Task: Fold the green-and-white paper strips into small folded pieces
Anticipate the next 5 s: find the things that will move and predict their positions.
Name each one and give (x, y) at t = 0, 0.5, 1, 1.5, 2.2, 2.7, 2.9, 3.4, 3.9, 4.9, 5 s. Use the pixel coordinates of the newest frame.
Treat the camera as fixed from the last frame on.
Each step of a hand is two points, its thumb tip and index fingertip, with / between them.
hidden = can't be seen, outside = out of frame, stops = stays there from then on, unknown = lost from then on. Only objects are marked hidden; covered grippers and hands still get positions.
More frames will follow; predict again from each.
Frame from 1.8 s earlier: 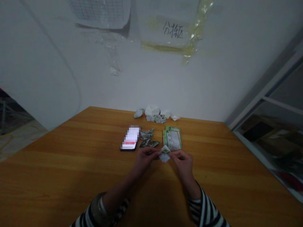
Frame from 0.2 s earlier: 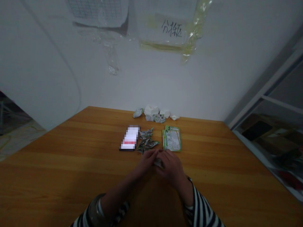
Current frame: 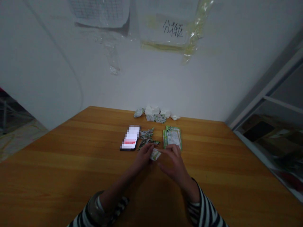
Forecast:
small folded green-and-white paper: (155, 154) (164, 150) (164, 151) (162, 152) (166, 155) (165, 151) (160, 155) (159, 155) (165, 156) stops
left hand: (157, 147)/(159, 147) (162, 151)/(162, 151) (162, 151)/(159, 155) (164, 154)/(162, 158) (167, 160)/(169, 159) (166, 159)/(169, 158) (161, 159)/(165, 158) (161, 149)/(161, 147) (164, 157)/(169, 152) (164, 161)/(166, 151) (164, 158)/(165, 150)
right hand: (159, 164)/(158, 151) (166, 152)/(166, 154) (167, 151)/(169, 156) (165, 153)/(168, 153) (167, 151)/(166, 146) (164, 154)/(160, 146) (162, 160)/(157, 149) (164, 156)/(161, 156) (167, 151)/(163, 146) (167, 157)/(163, 144) (166, 157)/(162, 144)

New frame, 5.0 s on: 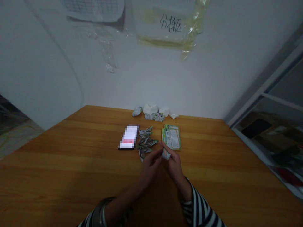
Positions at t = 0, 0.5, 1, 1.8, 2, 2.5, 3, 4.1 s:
left hand: (163, 156)/(164, 148) (161, 152)/(161, 154) (161, 153)/(161, 155) (161, 154)/(165, 155) (161, 154)/(165, 155) (162, 153)/(164, 154) (158, 149)/(160, 152) (156, 149)/(157, 151)
right hand: (165, 156)/(161, 142) (161, 156)/(162, 140) (162, 153)/(157, 159) (162, 152)/(160, 152) (162, 153)/(160, 153) (164, 151)/(163, 153) (167, 149)/(166, 149) (162, 154)/(161, 155)

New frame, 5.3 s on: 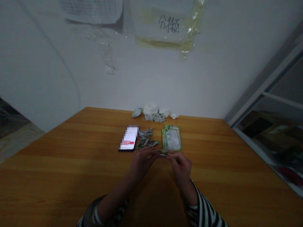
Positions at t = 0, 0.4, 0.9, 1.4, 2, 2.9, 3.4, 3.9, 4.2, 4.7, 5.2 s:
green-and-white printed paper sheet: (172, 137) (172, 137) (172, 137) (172, 137) (172, 137) (157, 156) (157, 148) (162, 147) (162, 149) stops
left hand: (161, 156)/(162, 155) (162, 154)/(157, 153) (162, 155)/(161, 153) (155, 151)/(158, 148) (149, 145)/(152, 139) (155, 151)/(157, 146) (157, 151)/(159, 146) (157, 148)/(160, 146) (158, 151)/(162, 148) (157, 150)/(160, 151) (156, 149)/(160, 150)
right hand: (168, 156)/(168, 158) (166, 153)/(170, 154) (163, 154)/(164, 150) (165, 152)/(162, 145) (170, 149)/(165, 145) (167, 155)/(162, 152) (166, 153)/(164, 156) (171, 151)/(171, 158) (174, 151)/(173, 160) stops

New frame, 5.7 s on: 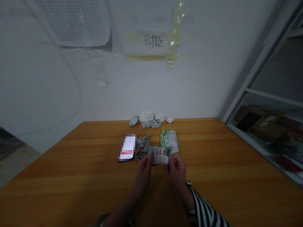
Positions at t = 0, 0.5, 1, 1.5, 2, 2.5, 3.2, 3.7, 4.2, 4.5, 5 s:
green-and-white printed paper sheet: (160, 155) (166, 173) (159, 167) (169, 157) (158, 169) (166, 164) (159, 156) (163, 152) (161, 154) stops
left hand: (154, 154)/(158, 157) (163, 163)/(163, 172) (154, 153)/(156, 160) (167, 167)/(166, 175) (156, 156)/(159, 162) (161, 159)/(161, 171) (151, 152)/(152, 150) (159, 163)/(159, 148) (157, 156)/(157, 157) (156, 155)/(153, 152) (159, 158)/(158, 159)
right hand: (170, 156)/(171, 165) (166, 161)/(168, 169) (164, 159)/(165, 167) (176, 151)/(173, 158) (164, 159)/(164, 168) (171, 152)/(171, 160) (167, 158)/(167, 144) (170, 156)/(168, 153) (165, 159)/(167, 165) (164, 158)/(170, 165) (163, 159)/(161, 159)

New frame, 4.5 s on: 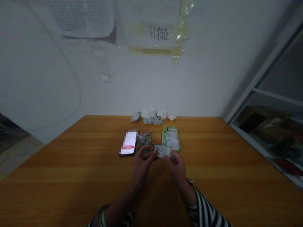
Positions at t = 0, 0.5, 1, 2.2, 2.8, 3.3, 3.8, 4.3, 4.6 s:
green-and-white printed paper sheet: (163, 151) (163, 150) (163, 152) (167, 169) (167, 164) (165, 162) (164, 159) (159, 156) (161, 166)
left hand: (157, 152)/(154, 149) (160, 155)/(158, 156) (160, 153)/(156, 156) (165, 163)/(168, 167) (165, 159)/(160, 160) (164, 155)/(162, 158) (162, 155)/(161, 163) (157, 151)/(157, 159) (161, 157)/(159, 165)
right hand: (165, 155)/(171, 162) (164, 155)/(162, 156) (165, 153)/(162, 158) (166, 159)/(166, 164) (170, 156)/(169, 161) (170, 154)/(168, 160) (171, 152)/(169, 160) (165, 156)/(161, 147) (166, 167)/(163, 162)

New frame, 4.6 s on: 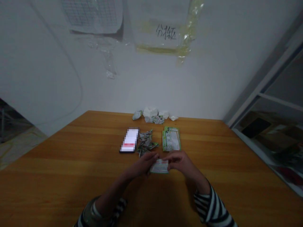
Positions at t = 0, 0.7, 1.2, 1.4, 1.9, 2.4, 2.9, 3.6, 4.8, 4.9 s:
green-and-white printed paper sheet: (160, 166) (161, 164) (162, 164) (162, 165) (163, 167) (163, 164) (163, 158) (163, 158) (164, 160) (164, 161)
left hand: (161, 157)/(159, 164) (166, 161)/(162, 161) (163, 160)/(159, 163) (164, 159)/(160, 163) (163, 160)/(160, 164) (162, 157)/(160, 161) (161, 158)/(160, 162) (163, 158)/(165, 153) (162, 157)/(167, 154) (162, 157)/(167, 155)
right hand: (165, 167)/(163, 161) (164, 159)/(165, 161) (164, 160)/(164, 161) (164, 159)/(166, 161) (166, 158)/(168, 167) (166, 155)/(169, 165) (166, 156)/(167, 156) (166, 155)/(166, 152) (168, 153)/(164, 157) (167, 154)/(165, 158)

